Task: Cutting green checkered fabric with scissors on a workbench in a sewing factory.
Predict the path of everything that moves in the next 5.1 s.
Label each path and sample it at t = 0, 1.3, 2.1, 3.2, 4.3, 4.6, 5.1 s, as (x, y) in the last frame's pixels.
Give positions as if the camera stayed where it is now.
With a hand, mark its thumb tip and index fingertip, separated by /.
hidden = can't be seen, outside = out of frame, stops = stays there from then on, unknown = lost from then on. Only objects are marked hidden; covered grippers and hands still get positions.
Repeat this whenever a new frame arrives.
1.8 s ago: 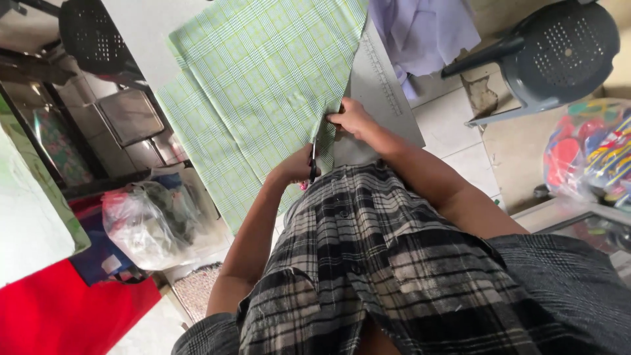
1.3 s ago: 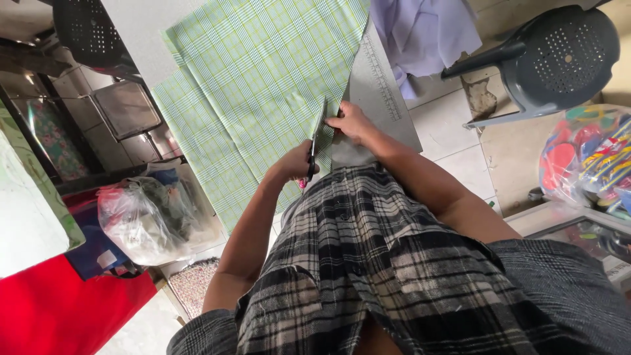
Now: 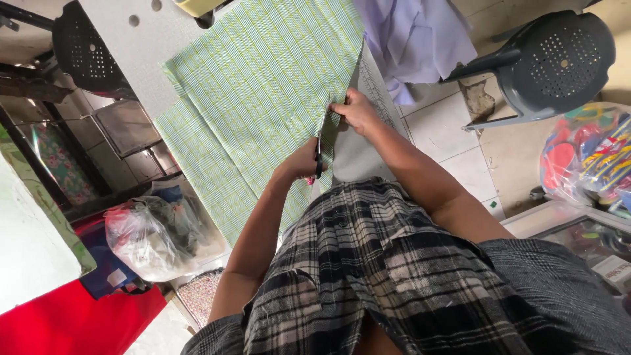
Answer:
scissors with black and pink handles: (320, 143) (325, 116) (326, 104) (329, 88) (333, 64) (333, 61) (336, 47)
large green checkered fabric: (258, 108) (260, 94) (258, 92) (257, 87) (256, 83) (258, 82) (260, 77)
left hand: (330, 169)/(323, 152) (333, 144)/(328, 129) (333, 132)/(329, 114) (336, 120)/(330, 101) (342, 89)/(334, 73) (342, 91)/(335, 75) (347, 80)/(339, 62)
right hand: (326, 109)/(334, 100) (323, 107)/(334, 101) (330, 62)/(336, 45) (335, 23)/(338, 6) (338, 19)/outside (340, 19)/outside (339, 26)/outside

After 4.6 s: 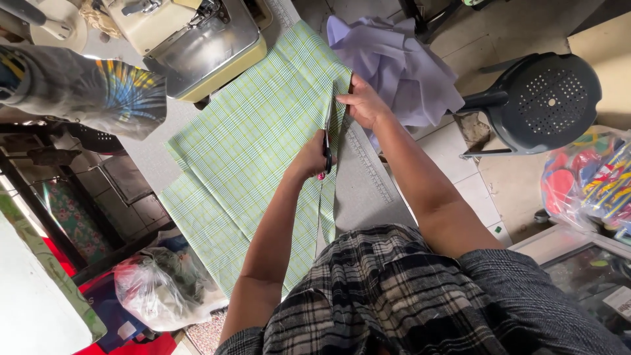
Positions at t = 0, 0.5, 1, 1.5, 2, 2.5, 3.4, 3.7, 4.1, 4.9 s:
scissors with black and pink handles: (326, 133) (329, 122) (328, 122) (332, 108) (333, 102) (333, 106) (340, 103) (342, 93) (342, 92) (343, 84)
large green checkered fabric: (256, 160) (258, 154) (255, 155) (256, 149) stops
left hand: (337, 162)/(330, 144) (341, 152)/(333, 134) (339, 152)/(332, 133) (337, 136)/(333, 120) (339, 126)/(334, 110) (334, 130)/(334, 116) (342, 131)/(342, 115) (345, 121)/(346, 101) (344, 121)/(344, 100) (350, 116)/(348, 88)
right hand: (331, 99)/(334, 72) (330, 103)/(336, 72) (330, 61)/(333, 44) (339, 59)/(336, 40) (334, 60)/(333, 40) (340, 61)/(338, 41) (360, 36)/(357, 19) (362, 37)/(361, 16) (359, 37)/(357, 14) (355, 51)/(358, 25)

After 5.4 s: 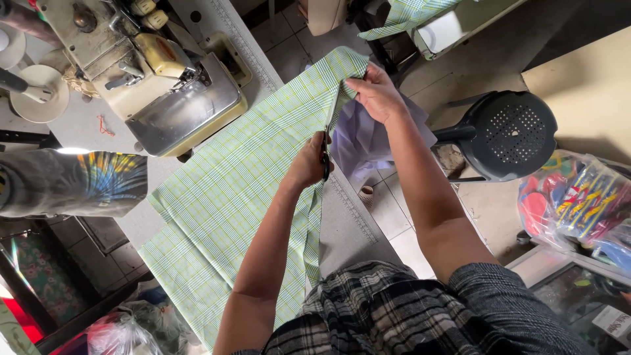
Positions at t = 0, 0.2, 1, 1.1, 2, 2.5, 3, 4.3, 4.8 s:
scissors with black and pink handles: (326, 138) (329, 134) (330, 124) (331, 122) (333, 118) (336, 107) (339, 97) (254, 231) (256, 232)
large green checkered fabric: (245, 195) (244, 194) (244, 195) (244, 194) (245, 193) (245, 193) (244, 195) (235, 220) (235, 220)
narrow green checkered fabric strip: hidden hidden hidden hidden hidden hidden (320, 173) (318, 208) (334, 199)
left hand: (327, 163)/(327, 144) (331, 161)/(331, 139) (332, 153)/(330, 131) (332, 150)/(332, 127) (336, 150)/(334, 124) (335, 139)/(335, 121) (340, 134)/(338, 113) (266, 255)/(246, 235) (277, 252)/(246, 232)
right hand: (346, 81)/(344, 66) (347, 83)/(347, 63) (347, 81)/(346, 61) (348, 81)/(345, 63) (353, 64)/(358, 56) (353, 65)/(359, 57) (352, 64)/(348, 57) (311, 239)/(300, 231) (340, 235)/(325, 230)

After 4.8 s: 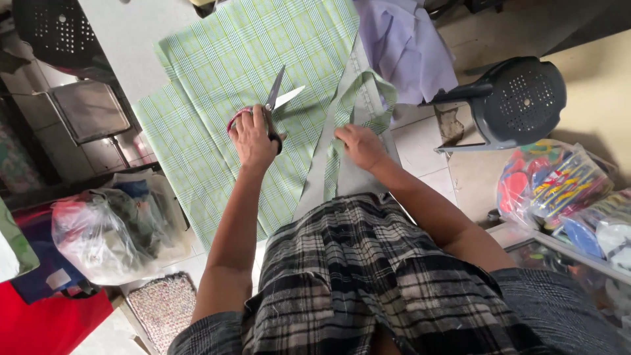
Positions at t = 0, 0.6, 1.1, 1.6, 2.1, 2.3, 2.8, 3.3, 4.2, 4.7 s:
scissors with black and pink handles: (268, 110) (270, 106) (270, 104) (273, 96) (275, 72) (262, 141) (259, 140) (254, 137) (269, 237) (272, 235)
large green checkered fabric: (246, 108) (246, 108) (246, 108) (246, 108) (246, 108) (241, 119) (217, 159) (202, 235) (202, 235) (220, 242)
narrow green checkered fabric strip: (347, 110) (459, 28) (414, 23) (414, 11) (401, 47) (401, 47) (401, 47) hidden hidden hidden
left hand: (285, 139)/(258, 107) (282, 135)/(260, 103) (289, 132)/(262, 103) (295, 124)/(267, 96) (296, 106)/(274, 78) (268, 171)/(257, 144) (262, 163)/(250, 138) (272, 166)/(251, 141) (263, 262)/(267, 248) (268, 258)/(269, 246)
right hand: (348, 144)/(334, 134) (465, 39)/(486, 23) (424, 31)/(428, 21) (423, 34)/outside (318, 135)/(318, 111) (326, 109)/(321, 83) (305, 192)/(308, 184) (292, 190)/(288, 179) (293, 196)/(294, 168) (295, 197)/(296, 168)

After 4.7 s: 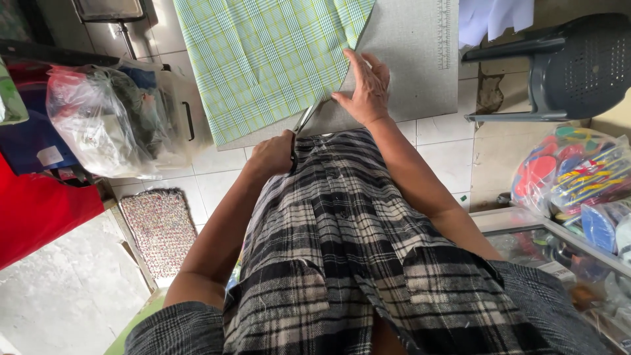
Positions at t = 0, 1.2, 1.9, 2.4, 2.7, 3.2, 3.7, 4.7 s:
scissors with black and pink handles: (298, 132) (303, 125) (308, 120) (312, 115) (317, 109) (322, 102) (323, 99) (327, 92)
large green checkered fabric: (268, 57) (275, 55) (282, 47) (283, 45) (283, 44) (288, 39) (290, 36) (290, 32)
left hand: (289, 157)/(292, 145) (294, 155)/(298, 142) (301, 150)/(302, 138) (305, 147)/(309, 133) (309, 140)/(315, 119) (316, 132)/(314, 116) (314, 131)/(316, 115) (326, 125)/(319, 103)
right hand: (332, 96)/(346, 52) (333, 97)/(350, 50) (333, 99)/(352, 50) (335, 101)/(353, 50) (336, 100)/(354, 49) (333, 101)/(355, 51) (331, 102)/(356, 50) (334, 112)/(344, 70)

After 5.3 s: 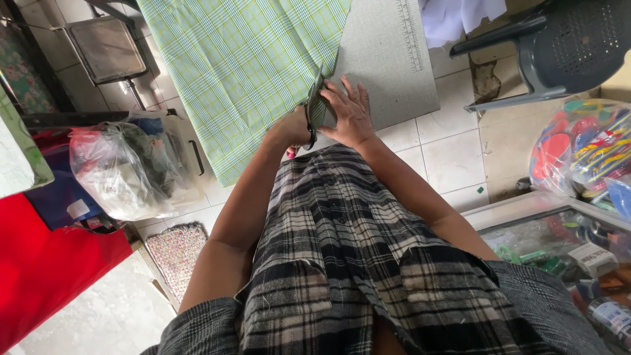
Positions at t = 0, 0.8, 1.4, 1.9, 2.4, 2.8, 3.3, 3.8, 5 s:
scissors with black and pink handles: (311, 106) (308, 107) (311, 101) (314, 93) (315, 86) (315, 84) (315, 77) (318, 71) (319, 67)
large green checkered fabric: (246, 71) (247, 71) (246, 68) (245, 61) (241, 52) (239, 47) (236, 44) (237, 36) (247, 29)
left hand: (311, 140)/(303, 121) (309, 137)/(302, 121) (318, 136)/(307, 119) (320, 129)/(310, 113) (320, 122)/(312, 104) (321, 122)/(312, 102) (319, 115)/(313, 94) (324, 112)/(314, 88) (325, 107)/(317, 82)
right hand: (319, 131)/(321, 91) (319, 131)/(320, 92) (320, 134)/(317, 97) (319, 134)/(317, 99) (320, 138)/(316, 101) (321, 140)/(316, 103) (321, 142)/(316, 104) (323, 146)/(316, 107) (322, 151)/(314, 118)

